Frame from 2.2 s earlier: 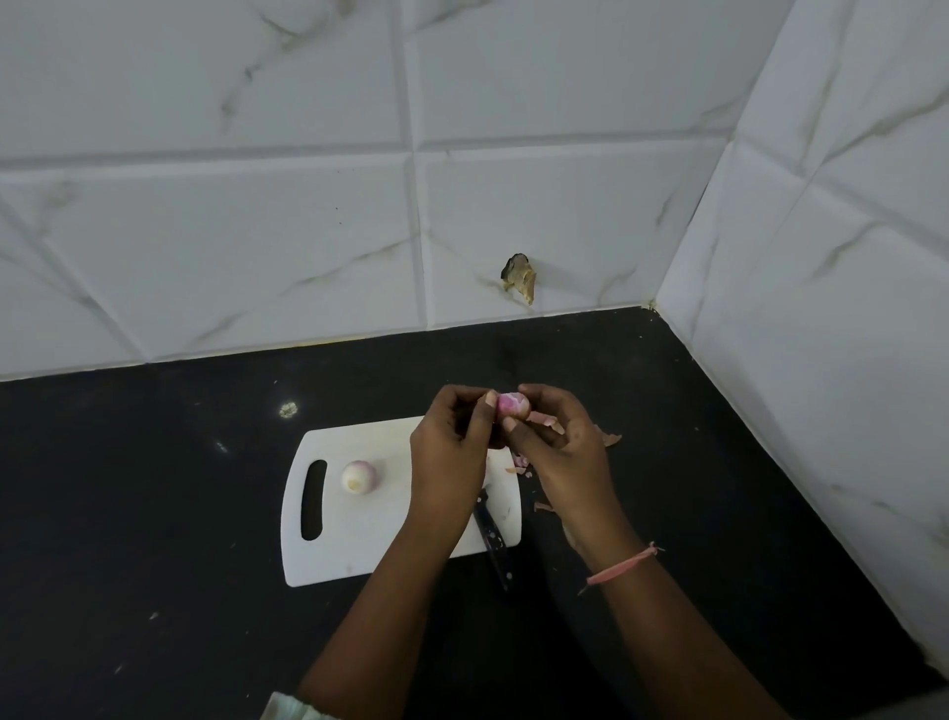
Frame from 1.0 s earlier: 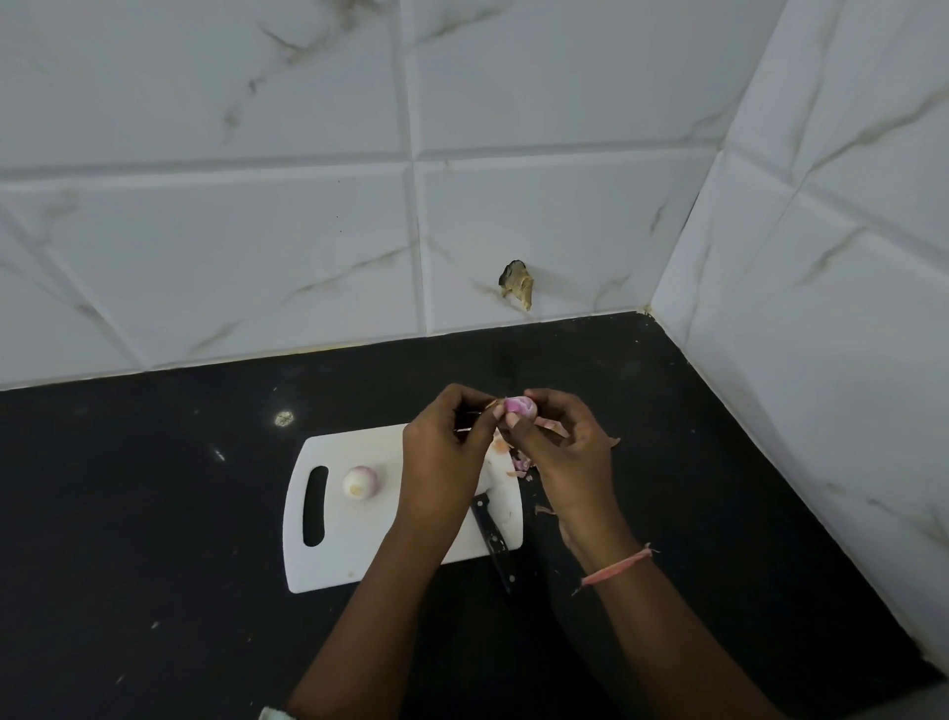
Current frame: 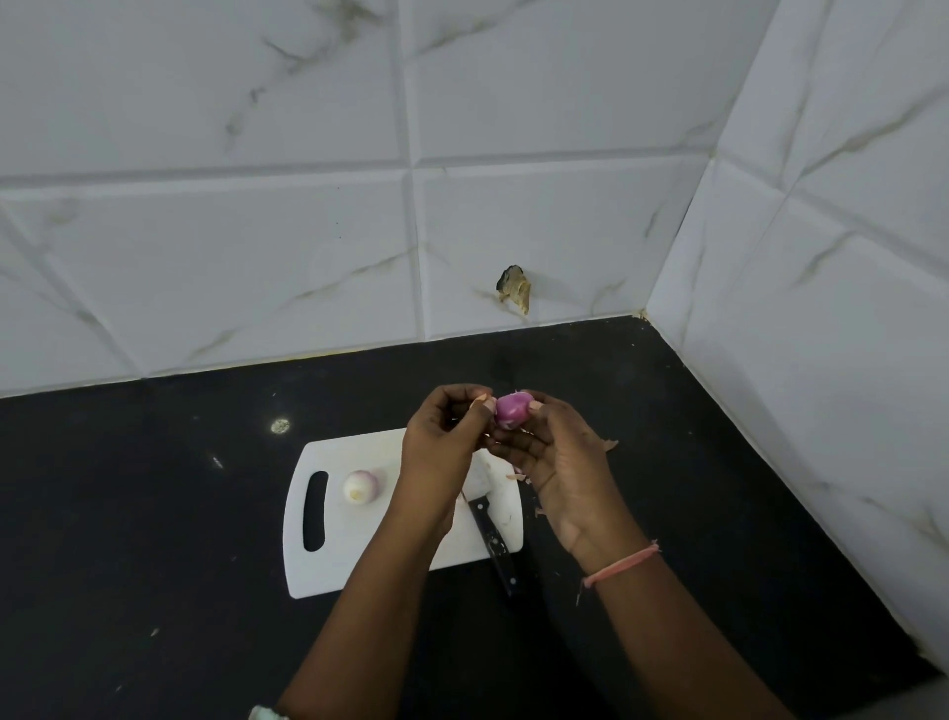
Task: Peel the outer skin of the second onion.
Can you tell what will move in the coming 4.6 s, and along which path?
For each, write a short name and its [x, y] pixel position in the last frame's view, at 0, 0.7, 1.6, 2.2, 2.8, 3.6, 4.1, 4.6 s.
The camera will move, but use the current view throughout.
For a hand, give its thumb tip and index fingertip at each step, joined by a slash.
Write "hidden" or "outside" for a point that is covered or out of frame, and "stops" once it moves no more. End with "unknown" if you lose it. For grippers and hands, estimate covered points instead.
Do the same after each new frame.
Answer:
small purple onion: [513, 410] [515, 412] [513, 410] [555, 412] [534, 411] [539, 408] [535, 415] [530, 426]
left hand: [486, 400]/[486, 389] [481, 410]/[489, 396] [480, 412]/[471, 409] [518, 427]/[522, 404] [520, 406]/[534, 382] [523, 422]/[529, 387] [523, 423]/[526, 393] [515, 435]/[510, 422]
right hand: [530, 408]/[516, 398] [522, 415]/[520, 392] [526, 406]/[514, 391] [571, 408]/[546, 409] [545, 410]/[543, 401] [559, 396]/[538, 402] [555, 397]/[530, 414] [546, 403]/[526, 429]

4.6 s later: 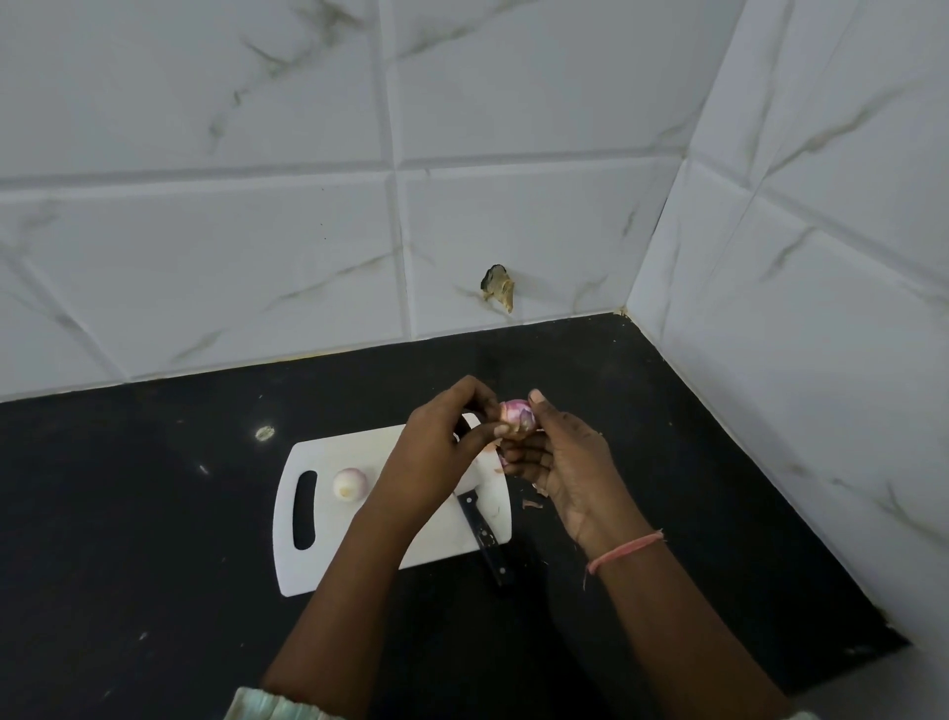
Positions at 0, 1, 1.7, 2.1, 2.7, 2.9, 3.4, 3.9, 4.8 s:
small purple onion: [516, 417] [528, 401] [534, 391] [550, 391] [499, 392] [493, 399] [465, 421] [471, 421] [474, 425]
left hand: [502, 426]/[497, 413] [516, 409]/[504, 393] [497, 399]/[495, 389] [523, 388]/[508, 349] [489, 390]/[502, 364] [483, 396]/[498, 369] [446, 412]/[466, 391] [453, 408]/[491, 409] [455, 402]/[499, 425]
right hand: [531, 394]/[512, 420] [551, 381]/[510, 407] [558, 374]/[522, 398] [573, 378]/[542, 396] [525, 395]/[530, 380] [515, 402]/[517, 389] [490, 415]/[488, 406] [520, 416]/[506, 412] [555, 438]/[552, 433]

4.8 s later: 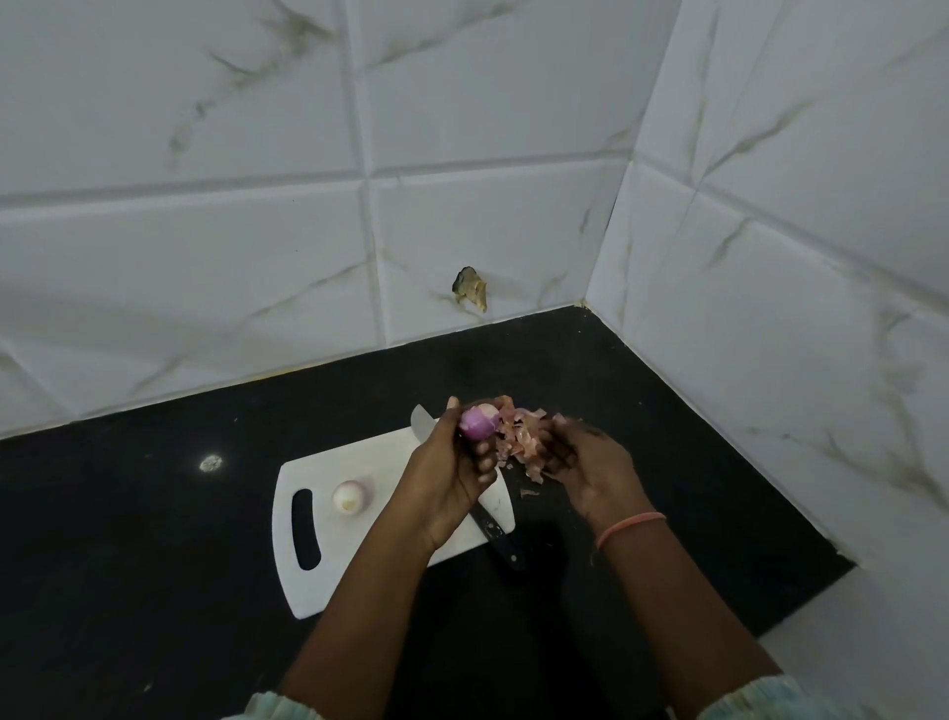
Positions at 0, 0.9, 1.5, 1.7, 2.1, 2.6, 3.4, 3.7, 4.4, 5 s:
small purple onion: [479, 422] [484, 406] [476, 416] [474, 413] [473, 417] [471, 416] [464, 414] [466, 409] [469, 409] [455, 413]
left hand: [459, 402]/[502, 418] [469, 385]/[491, 370] [463, 391]/[484, 377] [460, 392]/[479, 375] [459, 393]/[476, 377] [456, 394]/[479, 381] [448, 399]/[464, 378] [438, 387]/[478, 379] [459, 391]/[468, 403] [432, 397]/[481, 400]
right hand: [551, 426]/[547, 421] [502, 402]/[505, 402] [491, 412]/[497, 414] [493, 406]/[497, 400] [484, 413]/[490, 414] [490, 409]/[496, 404] [469, 411]/[479, 409] [503, 389]/[489, 390] [490, 398]/[491, 396] [536, 383]/[530, 386]

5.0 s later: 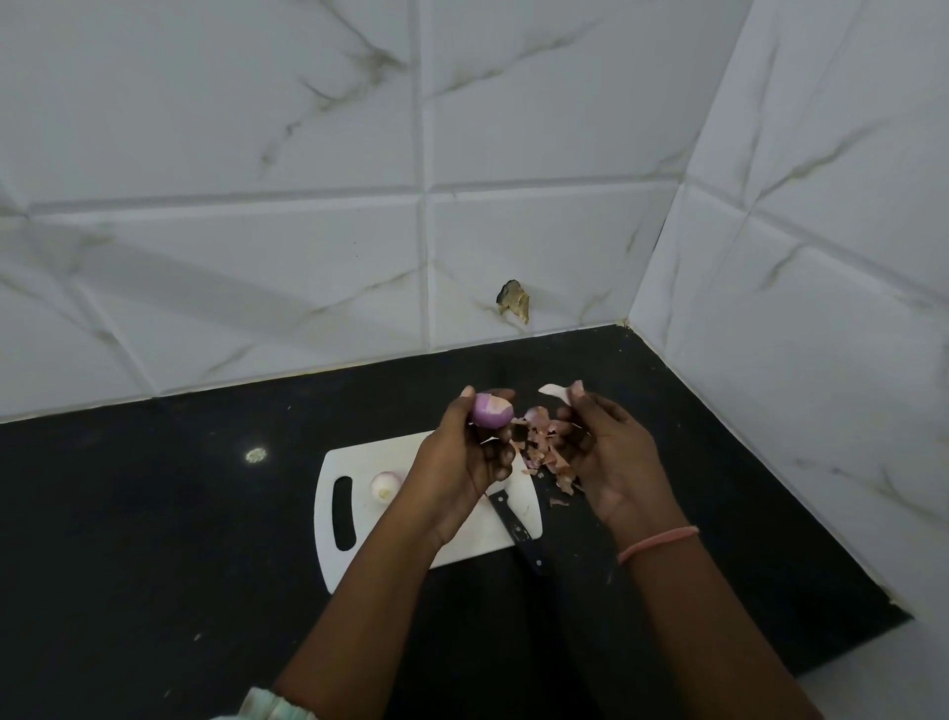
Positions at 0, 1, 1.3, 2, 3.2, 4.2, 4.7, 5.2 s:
left hand: [472, 394]/[517, 401] [484, 388]/[514, 391] [483, 385]/[512, 385] [484, 386]/[513, 390] [483, 402]/[504, 394] [503, 403]/[521, 391] [491, 414]/[513, 407] [475, 411]/[509, 417]
right hand: [571, 389]/[566, 392] [517, 411]/[513, 400] [507, 415]/[507, 399] [524, 403]/[520, 395] [515, 395]/[522, 379] [535, 391]/[538, 387] [547, 382]/[539, 379] [557, 381]/[551, 369]

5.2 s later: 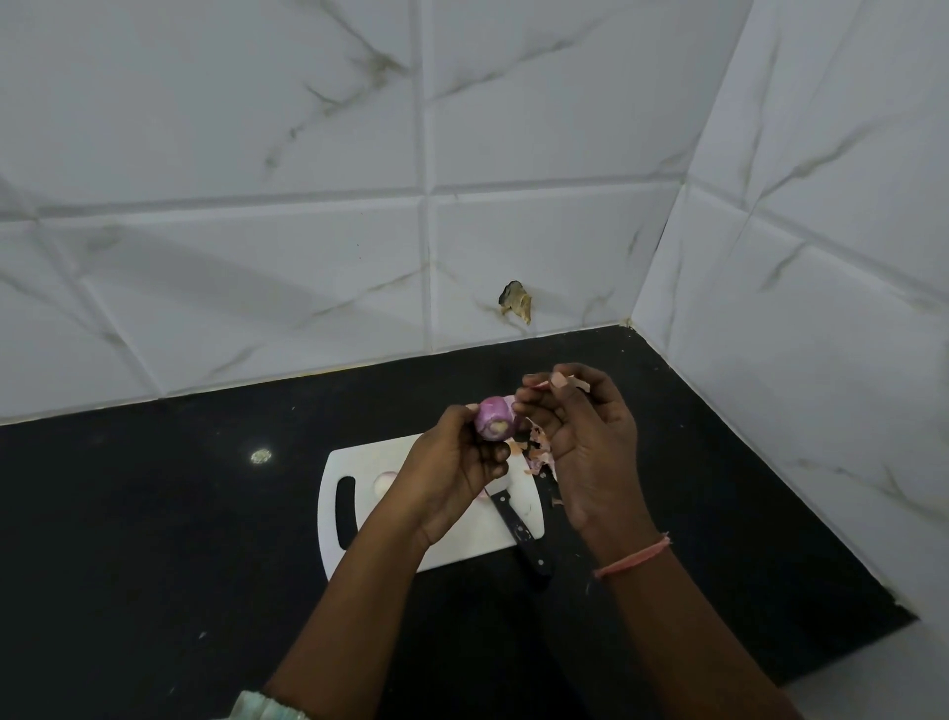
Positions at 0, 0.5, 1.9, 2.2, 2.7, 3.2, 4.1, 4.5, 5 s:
small purple onion: [495, 419] [489, 416] [485, 401] [482, 400] [495, 401] [492, 402] [473, 395] [469, 399] [421, 413]
left hand: [476, 410]/[511, 416] [465, 417]/[502, 403] [497, 410]/[494, 379] [495, 408]/[494, 379] [503, 418]/[500, 378] [500, 413]/[498, 380] [447, 375]/[487, 395] [443, 381]/[480, 390] [432, 429]/[419, 393]
right hand: [557, 380]/[551, 369] [499, 415]/[503, 399] [510, 400]/[509, 393] [511, 392]/[506, 375] [530, 378]/[524, 370] [528, 386]/[524, 377] [477, 415]/[484, 369] [537, 383]/[540, 384] [606, 427]/[581, 416]

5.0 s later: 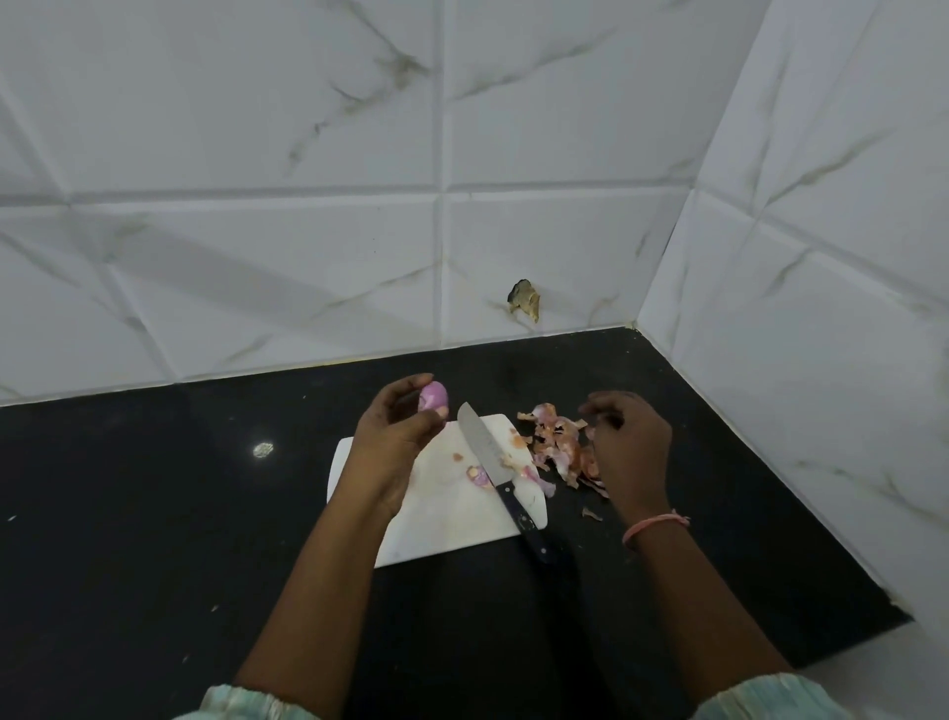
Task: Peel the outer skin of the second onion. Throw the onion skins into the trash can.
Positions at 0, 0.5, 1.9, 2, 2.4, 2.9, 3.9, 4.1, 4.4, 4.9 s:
small purple onion: [433, 399] [381, 462] [397, 499] [397, 499] [397, 499] [397, 499] [397, 499] [397, 499] [397, 499] hidden
black-handled kitchen knife: [503, 485] [503, 485] [506, 483] [517, 470] [497, 486] [558, 484] [460, 499] stops
left hand: [444, 414]/[431, 380] [404, 480]/[385, 446] [459, 497]/[457, 448] [457, 501]/[454, 442] [457, 499]/[435, 439] [458, 497]/[438, 439] [388, 473]/[397, 443] [445, 448]/[451, 417] [539, 419]/[550, 383] [571, 421]/[572, 418]
right hand: [611, 420]/[588, 408] [506, 463]/[487, 461] [509, 508]/[511, 460] [521, 491]/[522, 457] [502, 493]/[499, 482] [559, 494]/[558, 481] [464, 519]/[465, 496] [514, 482]/[519, 460] [606, 435]/[630, 420] [585, 435]/[578, 430]

